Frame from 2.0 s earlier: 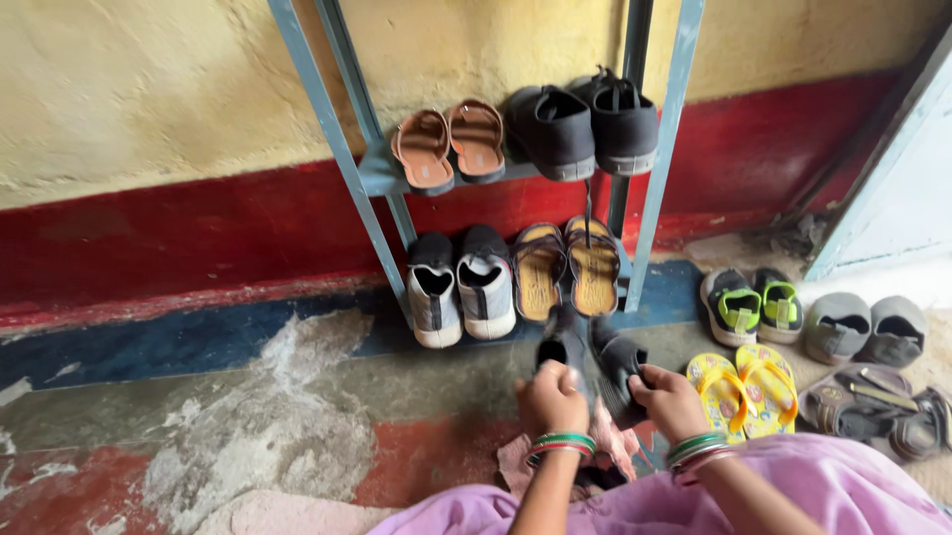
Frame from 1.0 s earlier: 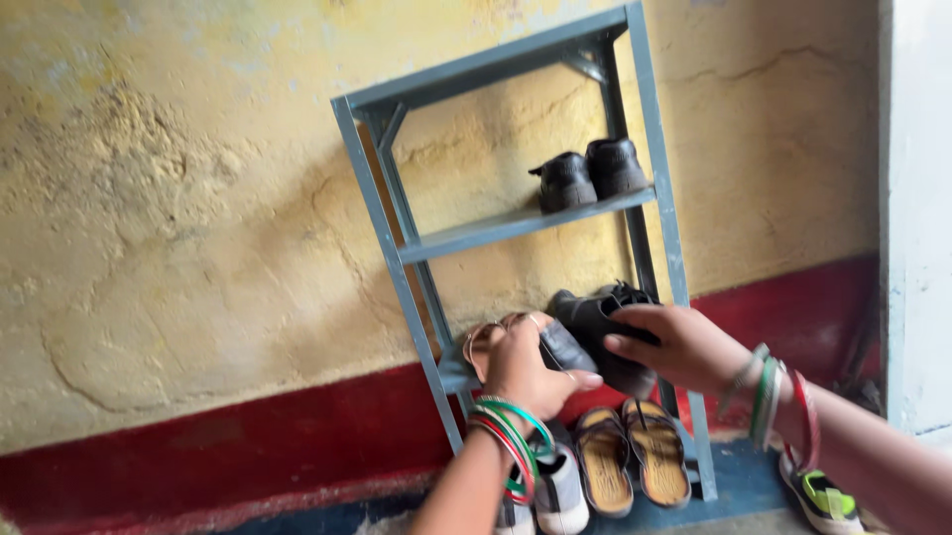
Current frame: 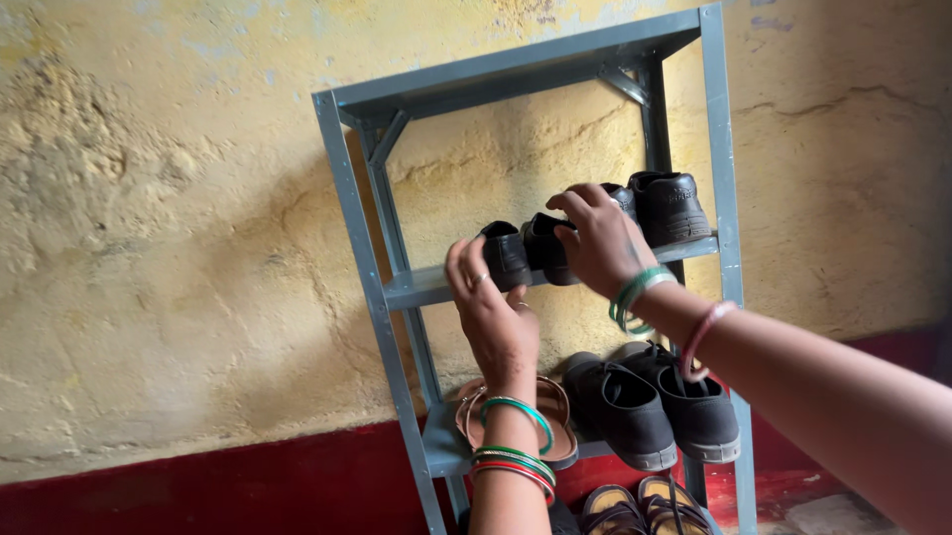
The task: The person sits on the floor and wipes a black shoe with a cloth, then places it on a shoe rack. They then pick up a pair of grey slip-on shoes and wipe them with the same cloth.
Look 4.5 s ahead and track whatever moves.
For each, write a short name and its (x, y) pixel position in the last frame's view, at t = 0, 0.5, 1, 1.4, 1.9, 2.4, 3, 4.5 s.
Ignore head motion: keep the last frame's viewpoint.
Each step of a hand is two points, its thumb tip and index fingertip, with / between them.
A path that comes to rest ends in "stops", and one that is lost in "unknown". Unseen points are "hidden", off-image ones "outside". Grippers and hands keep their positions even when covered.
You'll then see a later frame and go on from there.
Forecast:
left hand: (516, 291)/(482, 243) (516, 270)/(479, 252) (526, 280)/(483, 263) (579, 308)/(530, 276) (711, 355)/(675, 332) outside/(939, 482) outside outside
right hand: (558, 229)/(554, 211) (576, 290)/(559, 240) (589, 308)/(563, 237) (619, 302)/(580, 275) (723, 361)/(682, 322) outside outside outside

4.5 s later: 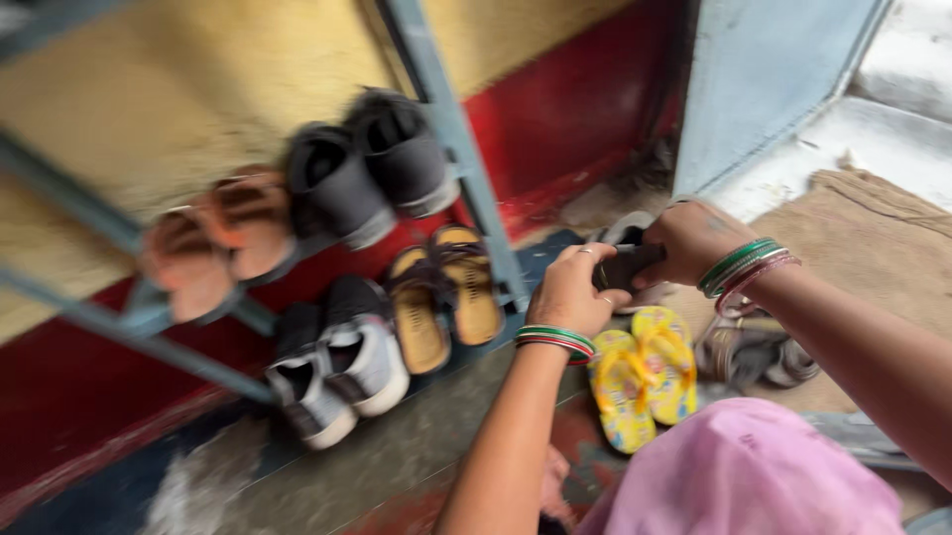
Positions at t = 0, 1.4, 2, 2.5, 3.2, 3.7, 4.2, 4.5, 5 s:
grey slip-on shoe: (607, 253) (360, 421) (394, 401) (404, 395) (410, 394) (409, 393) (401, 387) (401, 391) (406, 371)
grey slip-on shoe: (634, 256) (394, 398) (433, 411) (454, 391) (465, 408) (463, 403) (456, 412) (451, 400) (454, 379)
pink cloth: (552, 487) (465, 428) (438, 389) (481, 357) (523, 400) (498, 423) (508, 405) (522, 386) (498, 411)
left hand: (623, 299)/(604, 251) (436, 446)/(423, 435) (452, 451)/(437, 436) (471, 439)/(449, 416) (477, 447)/(456, 412) (476, 454)/(451, 413) (446, 396)/(423, 400) (444, 415)/(436, 393) (449, 391)/(454, 395)
right hand: (641, 285)/(662, 264) (483, 391)/(469, 367) (454, 368)/(443, 341) (489, 325)/(489, 282) (467, 374)/(445, 351) (464, 371)/(449, 355) (490, 356)/(481, 337) (496, 415)/(480, 405) (470, 372)/(462, 348)

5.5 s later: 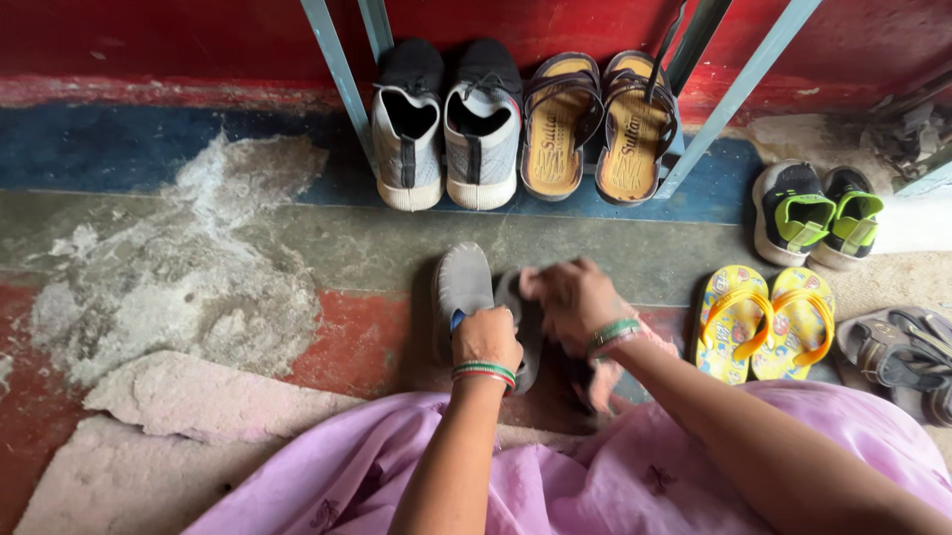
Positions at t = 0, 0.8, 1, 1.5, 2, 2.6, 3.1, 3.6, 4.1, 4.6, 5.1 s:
grey slip-on shoe: (464, 288) (454, 289) (452, 292) (447, 292) (446, 301) (445, 300) (440, 310) stops
grey slip-on shoe: (518, 320) (519, 308) (514, 324) (509, 321) (517, 327) (517, 329) (525, 339) (555, 286) (524, 317) (567, 291) (556, 296)
pink cloth: (595, 364) (608, 358) (585, 368) (586, 369) (606, 359) (640, 349) (619, 309) (623, 309) (619, 304) (626, 325) (626, 319)
left hand: (505, 336)/(504, 337) (499, 324)/(501, 314) (494, 319)/(499, 314) (491, 315)/(496, 316) (484, 324)/(482, 314) (491, 324)/(491, 318) (500, 322)/(497, 322) (539, 307)/(536, 311) (514, 331)/(501, 299) (508, 321)/(508, 309) (514, 326)/(511, 314)
right hand: (538, 316)/(527, 286) (540, 384)/(523, 355) (541, 334)/(538, 295) (540, 325)/(534, 305) (570, 329)/(556, 313) (554, 352)/(532, 346) (551, 335)/(528, 297) (606, 292)/(607, 241) (555, 333)/(535, 295) (559, 337)/(540, 308) (562, 332)/(539, 302)

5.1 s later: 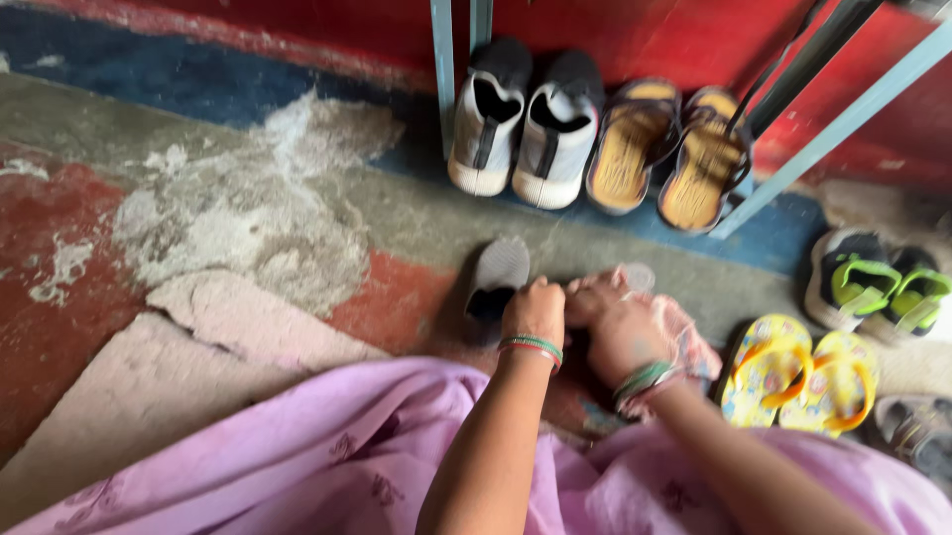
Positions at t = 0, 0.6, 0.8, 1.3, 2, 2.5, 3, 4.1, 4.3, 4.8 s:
grey slip-on shoe: (602, 294) (584, 294) (574, 309) (595, 296) (588, 292) (587, 288) (590, 292) (588, 289) (572, 277) (569, 300)
pink cloth: (669, 330) (641, 336) (659, 310) (664, 317) (644, 331) (637, 328) (637, 328) (642, 347) (664, 335) (654, 360)
right hand: (602, 330)/(584, 297) (632, 292)/(609, 264) (599, 322)/(576, 303) (590, 322)/(581, 308) (643, 289)/(630, 270) (639, 285)/(629, 264) (648, 285)/(634, 260) (629, 283)/(632, 252) (601, 301)/(594, 271) (586, 332)/(576, 287)

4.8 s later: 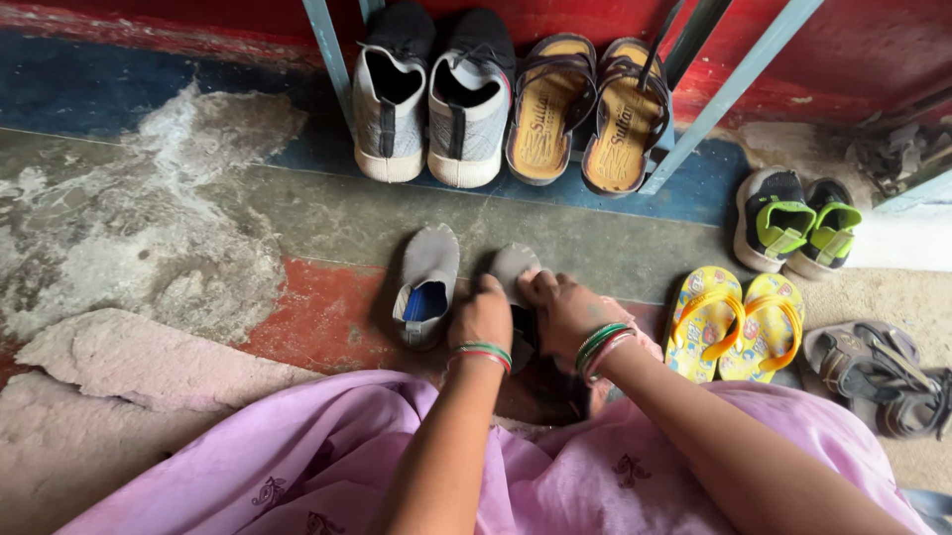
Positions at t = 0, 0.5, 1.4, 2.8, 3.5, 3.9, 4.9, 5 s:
grey slip-on shoe: (518, 291) (524, 301) (524, 305) (534, 313) (548, 296) (519, 303) (509, 303) (519, 296)
pink cloth: (607, 345) (609, 349) (607, 351) (584, 348) (575, 380) (546, 366) (500, 416) (532, 392)
left hand: (492, 296)/(488, 295) (497, 307)/(493, 301) (496, 309)/(492, 305) (506, 322)/(523, 324) (532, 253)/(519, 288) (504, 224)/(509, 248) (485, 220)/(498, 242) (495, 227)/(503, 246)
right hand: (537, 324)/(522, 279) (551, 309)/(528, 286) (547, 310)/(509, 296) (558, 291)/(547, 269) (568, 282)/(569, 256) (527, 315)/(504, 252) (511, 336)/(482, 277) (514, 267)/(485, 218)

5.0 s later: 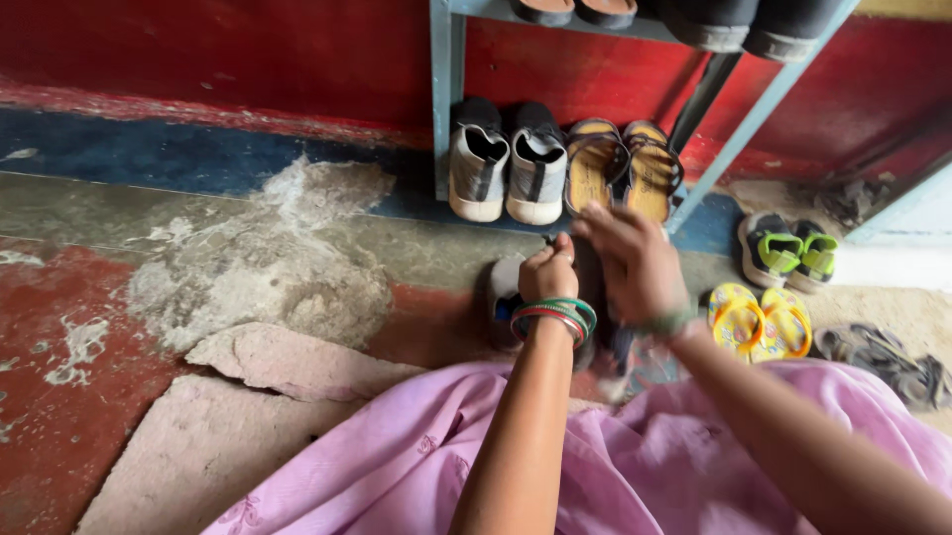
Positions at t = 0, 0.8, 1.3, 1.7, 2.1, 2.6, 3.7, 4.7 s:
grey slip-on shoe: (585, 290) (574, 298) (578, 294) (591, 288) (583, 260) (563, 285) (565, 298) (574, 301)
pink cloth: (625, 334) (603, 321) (612, 328) (632, 339) (640, 320) (597, 343) (651, 337) (642, 338)
left hand: (564, 237)/(567, 254) (553, 242)/(565, 259) (549, 238)/(569, 259) (575, 232)/(588, 242) (614, 271)/(603, 267) (577, 324)/(570, 305) (560, 341)/(560, 315) (562, 338)/(573, 318)
right hand: (602, 248)/(582, 215) (601, 303)/(574, 265) (613, 309)/(583, 269) (619, 260)/(596, 236) (638, 264)/(622, 240) (599, 284)/(597, 270) (594, 317)/(589, 287) (601, 290)/(595, 280)

